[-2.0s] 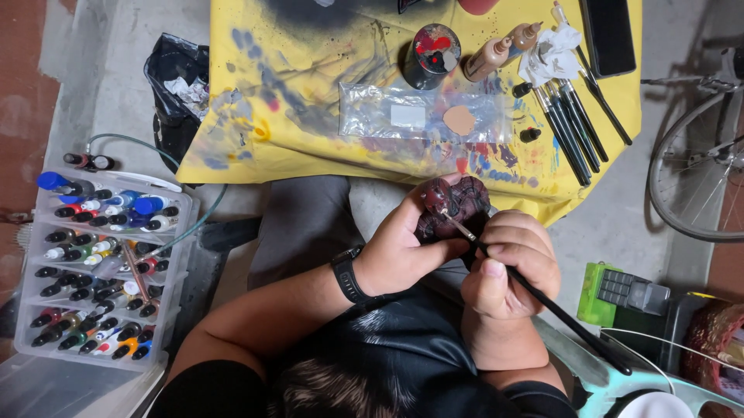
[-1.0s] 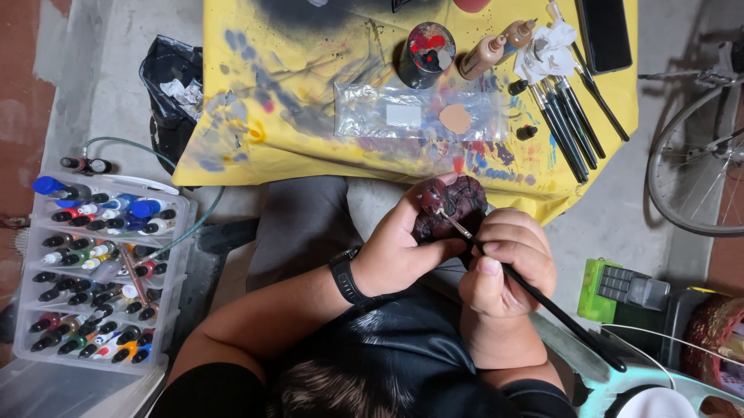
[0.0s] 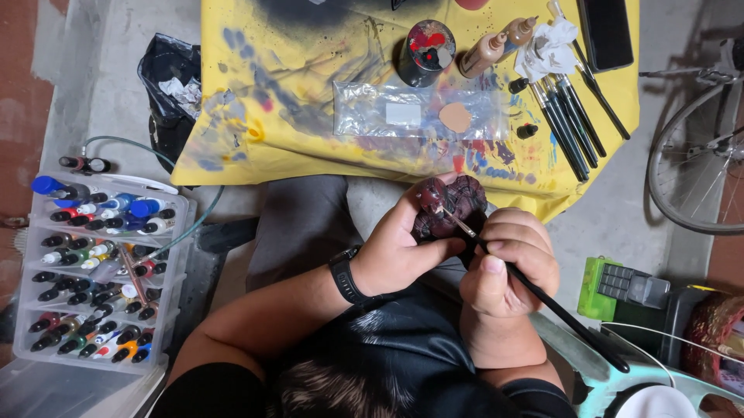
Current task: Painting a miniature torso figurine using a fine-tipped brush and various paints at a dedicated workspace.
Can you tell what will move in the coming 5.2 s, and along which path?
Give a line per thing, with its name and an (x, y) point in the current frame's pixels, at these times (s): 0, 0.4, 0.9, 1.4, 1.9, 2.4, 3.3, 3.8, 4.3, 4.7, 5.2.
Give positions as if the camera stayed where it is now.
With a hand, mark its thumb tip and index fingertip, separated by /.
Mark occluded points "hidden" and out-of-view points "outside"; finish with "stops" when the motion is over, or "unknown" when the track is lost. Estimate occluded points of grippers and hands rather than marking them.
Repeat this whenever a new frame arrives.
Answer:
dark red torso figurine: (450, 208) (450, 208) (449, 208) (440, 212) (429, 204) (431, 210) (431, 208) (432, 207) (433, 207) (437, 225) (431, 222)
long black fine-tipped paintbrush: (532, 288) (535, 291) (531, 291) (572, 243) (526, 265) (536, 261) (512, 274) (513, 274) (513, 273) (536, 167) (527, 161)
left hand: (468, 239)/(455, 169) (468, 238)/(453, 168) (467, 238)/(455, 169) (449, 238)/(432, 173) (449, 230)/(433, 161) (446, 242)/(436, 162) (451, 236)/(426, 166) (452, 238)/(427, 170) (453, 236)/(428, 167) (432, 237)/(415, 173) (425, 233)/(410, 175)
right hand: (489, 260)/(492, 253) (490, 266)/(492, 258) (483, 260)/(483, 253) (542, 228)/(543, 223) (497, 249)/(500, 242) (504, 244)/(506, 234) (470, 247)/(474, 239) (466, 245)/(471, 237) (469, 246)/(473, 240) (505, 146)/(506, 144) (499, 144)/(498, 141)

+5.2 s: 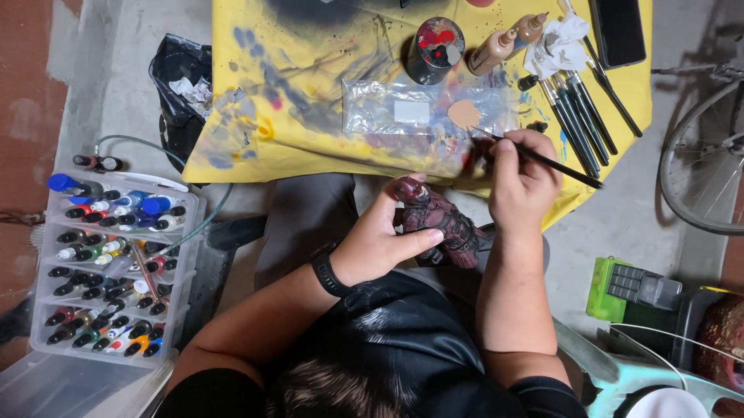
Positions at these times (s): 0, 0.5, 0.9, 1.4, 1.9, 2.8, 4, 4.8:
dark red torso figurine: (439, 218) (432, 211) (427, 207) (428, 207) (429, 207) (429, 208) (429, 207) (434, 217)
long black fine-tipped paintbrush: (537, 157) (527, 263) (514, 260) (510, 258) (512, 255) (511, 257) (514, 256) (521, 153)
left hand: (433, 229)/(418, 171) (442, 228)/(428, 175) (446, 226)/(428, 174) (447, 227)/(428, 172) (447, 228)/(429, 174) (445, 227)/(427, 173) (446, 230)/(427, 173) (432, 232)/(420, 175)
right hand: (508, 140)/(507, 137) (488, 240)/(491, 235) (470, 234)/(474, 227) (467, 234)/(470, 227) (472, 227)/(474, 222) (468, 229)/(471, 224) (471, 229)/(473, 224) (494, 136)/(495, 133)

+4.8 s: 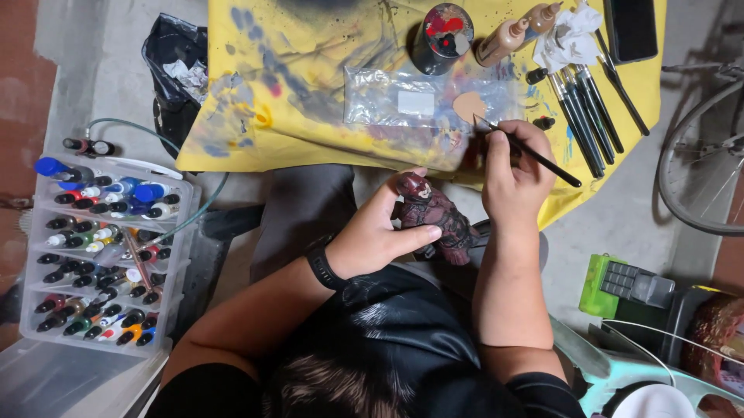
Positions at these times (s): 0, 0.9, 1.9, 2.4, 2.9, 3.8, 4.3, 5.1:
long black fine-tipped paintbrush: (527, 150) (521, 271) (516, 272) (515, 271) (533, 154) (536, 276) (529, 280) (530, 281)
left hand: (433, 229)/(422, 170) (439, 236)/(435, 171) (439, 235)/(436, 171) (440, 235)/(436, 170) (426, 239)/(425, 168) (434, 239)/(437, 163) stops
right hand: (499, 132)/(500, 128) (478, 247)/(479, 241) (474, 249)/(472, 239) (472, 245)/(472, 236) (505, 132)/(502, 130) (479, 251)/(477, 245) stops

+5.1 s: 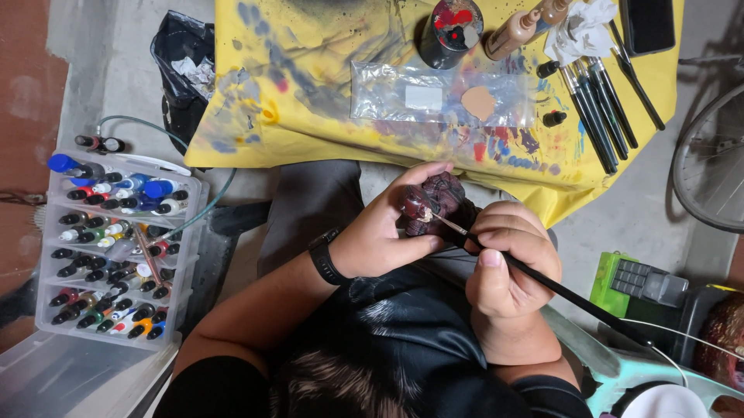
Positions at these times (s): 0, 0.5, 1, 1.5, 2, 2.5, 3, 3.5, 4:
dark red torso figurine: (437, 203) (437, 202) (436, 211) (432, 209) (469, 196) (472, 206) stops
long black fine-tipped paintbrush: (541, 279) (537, 280) (581, 196) (559, 145) (557, 284) (548, 314) (541, 317) (537, 315) (537, 312)
left hand: (443, 238)/(449, 161) (441, 236)/(447, 158) (433, 235)/(437, 159) (421, 234)/(421, 155) (466, 239)/(476, 154) (471, 246)/(484, 169) (469, 251)/(481, 170) (468, 242)/(479, 170) (467, 249)/(478, 169)
right hand: (484, 247)/(481, 241) (479, 248)/(476, 244) (536, 164)/(531, 165) (529, 122)/(525, 121) (505, 267)/(507, 258) (489, 282)/(489, 273) (482, 282)/(483, 273) (478, 279)/(479, 274) (481, 276)/(480, 273)

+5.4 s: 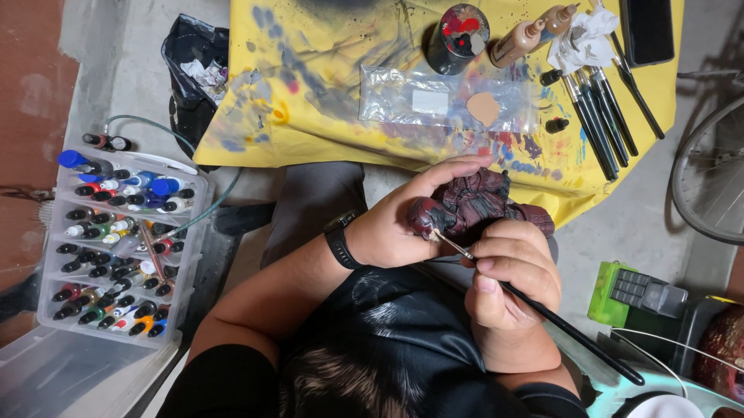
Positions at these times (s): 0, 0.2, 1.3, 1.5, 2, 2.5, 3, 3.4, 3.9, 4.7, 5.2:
dark red torso figurine: (473, 204) (473, 203) (475, 204) (475, 204) (474, 203) (475, 203) (473, 203) (433, 195) (425, 191) (483, 202) (477, 203)
long black fine-tipped paintbrush: (538, 307) (536, 307) (537, 308) (536, 309) (534, 308) (534, 306) (539, 301) (609, 161) (581, 137) (551, 333) (540, 329)
left hand: (473, 250)/(486, 168) (473, 244)/(486, 166) (475, 245)/(485, 164) (475, 246)/(485, 165) (475, 246)/(485, 163) (472, 246)/(484, 166) (471, 250)/(484, 167) (425, 230)/(432, 153) (418, 229)/(418, 156) (467, 244)/(472, 183) (458, 243)/(468, 177)
right hand: (484, 273)/(485, 269) (482, 273)/(482, 266) (480, 275)/(484, 269) (478, 276)/(480, 267) (476, 273)/(480, 265) (478, 272)/(482, 266) (486, 272)/(486, 267) (549, 137)/(550, 136) (538, 122)/(532, 123) (500, 314)/(496, 299) (485, 303)/(485, 291)

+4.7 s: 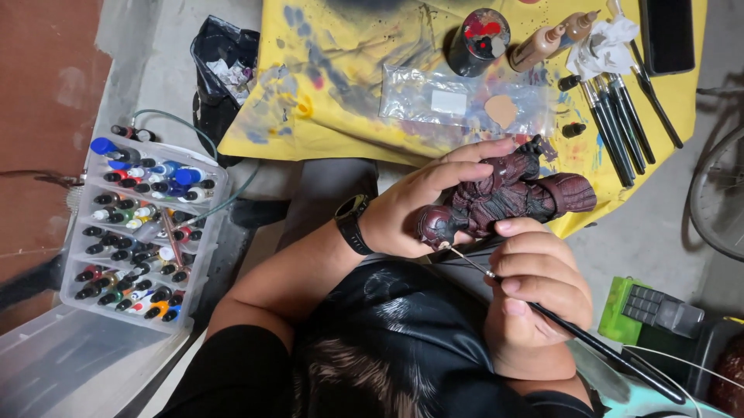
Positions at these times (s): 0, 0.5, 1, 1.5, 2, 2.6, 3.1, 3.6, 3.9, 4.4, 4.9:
long black fine-tipped paintbrush: (563, 323) (552, 319) (550, 316) (546, 312) (546, 310) (547, 308) stops
right hand: (513, 303)/(508, 290) (499, 292)/(498, 282) (497, 289)/(493, 278) (494, 286)/(492, 274) (496, 286)/(494, 273) (494, 285)/(492, 272) (496, 280)/(495, 271) (494, 280)/(493, 270) (494, 281)/(491, 269) (497, 281)/(496, 273) (501, 279)/(498, 271)

